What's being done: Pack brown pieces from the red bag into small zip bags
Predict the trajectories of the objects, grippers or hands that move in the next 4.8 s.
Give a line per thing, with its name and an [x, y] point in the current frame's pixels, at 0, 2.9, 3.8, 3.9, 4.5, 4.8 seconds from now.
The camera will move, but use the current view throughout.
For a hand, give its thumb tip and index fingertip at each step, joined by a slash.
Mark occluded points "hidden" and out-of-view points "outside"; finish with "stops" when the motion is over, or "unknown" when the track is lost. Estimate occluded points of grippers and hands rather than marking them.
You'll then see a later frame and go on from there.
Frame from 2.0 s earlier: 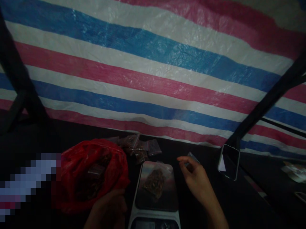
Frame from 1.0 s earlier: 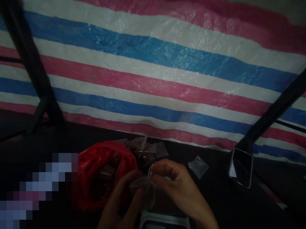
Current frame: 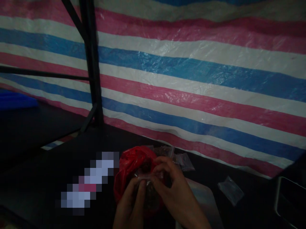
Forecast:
small zip bag of brown pieces: [150, 191] [176, 159] [155, 181] [156, 185] [114, 170] [125, 171]
red plastic bag: [135, 170] [135, 170] [135, 170] [135, 170] [139, 175] [142, 178]
left hand: [146, 179]/[150, 179] [164, 174]/[164, 161] [150, 184]/[159, 171] [151, 184]/[159, 171] [122, 165]/[116, 159] [127, 171]/[126, 158]
right hand: [153, 176]/[151, 163] [185, 155]/[179, 145] [148, 177]/[146, 178] [149, 178]/[147, 181] [142, 176]/[135, 169] [154, 178]/[141, 169]

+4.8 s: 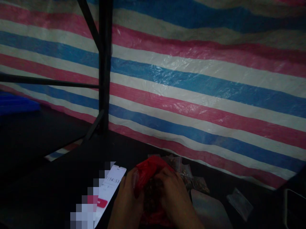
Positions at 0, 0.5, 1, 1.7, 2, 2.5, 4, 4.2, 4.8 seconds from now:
small zip bag of brown pieces: [135, 181] [134, 177] [134, 173] [144, 174] [140, 172] [140, 171] [164, 182] [164, 182] [128, 171]
red plastic bag: [151, 189] [155, 189] [154, 189] [158, 189] [158, 187] [156, 186] [145, 177] [145, 177] [147, 188]
right hand: [166, 190]/[152, 180] [170, 191]/[159, 176] [173, 195]/[162, 177] [175, 191]/[162, 172] [175, 195]/[161, 178] [165, 190]/[157, 179] [174, 186]/[163, 169] [175, 182]/[165, 173] [166, 185]/[150, 175]

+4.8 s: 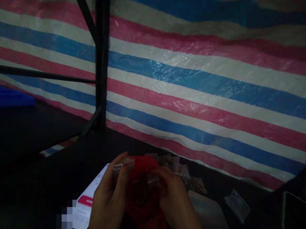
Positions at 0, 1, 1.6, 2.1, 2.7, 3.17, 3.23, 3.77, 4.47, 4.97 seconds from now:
small zip bag of brown pieces: [122, 172] [124, 190] [133, 180] [137, 183] [148, 188] [146, 188] [146, 188] [145, 184] [142, 178] [136, 177]
red plastic bag: [142, 190] [153, 186] [157, 181] [155, 180] [155, 180] [155, 180] [155, 180] [155, 180] [154, 182] [157, 181]
left hand: [129, 160]/[124, 154] [143, 185]/[124, 167] [150, 180]/[139, 165] [145, 175]/[144, 171] [152, 193]/[155, 176] [150, 193]/[153, 177] [149, 194]/[153, 178] [145, 191]/[146, 171] [151, 176]/[147, 166] [150, 176]/[145, 165]
right hand: [162, 187]/[146, 176] [165, 205]/[152, 185] [159, 196]/[148, 180] [160, 185]/[153, 167] [164, 200]/[143, 179] [162, 190]/[143, 177] [161, 190]/[142, 178] [161, 181]/[145, 171] [166, 186]/[155, 178] [166, 189]/[155, 179]

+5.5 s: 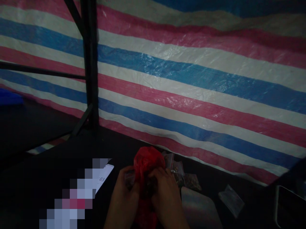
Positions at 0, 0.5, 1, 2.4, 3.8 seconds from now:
small zip bag of brown pieces: [130, 179] [129, 177] [137, 184] [137, 207] [132, 189]
red plastic bag: [148, 179] [151, 178] [154, 165] [148, 180] [148, 181]
left hand: [138, 178]/[135, 168] [142, 173]/[134, 163] [140, 182]/[143, 172] [140, 201]/[136, 183] [146, 189]/[139, 169]
right hand: [160, 193]/[147, 181] [160, 190]/[151, 176] [148, 190]/[130, 177] [162, 187]/[149, 170] [160, 197]/[146, 185]

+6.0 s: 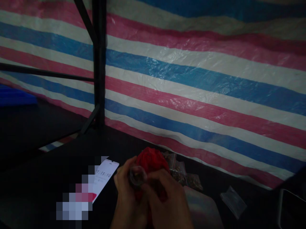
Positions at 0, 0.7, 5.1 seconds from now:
small zip bag of brown pieces: [137, 179] [186, 194] [205, 216]
left hand: [143, 181]/[133, 161] [180, 196]/[172, 173] [175, 196]/[181, 193]
right hand: [145, 186]/[141, 183] [193, 181]/[189, 191] [246, 175]/[234, 169]

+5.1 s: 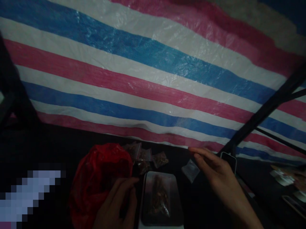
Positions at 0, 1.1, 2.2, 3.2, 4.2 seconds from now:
small zip bag of brown pieces: [159, 197] [159, 203] [101, 197] [98, 199] [101, 196]
left hand: [131, 189]/[137, 184] [131, 195]/[139, 187] [105, 185]/[119, 187] [102, 186]/[107, 184] [108, 185]/[115, 181]
right hand: [193, 153]/[186, 149] [165, 177]/[165, 169] [112, 168]/[106, 167] [106, 172]/[102, 173] [104, 172]/[102, 171]

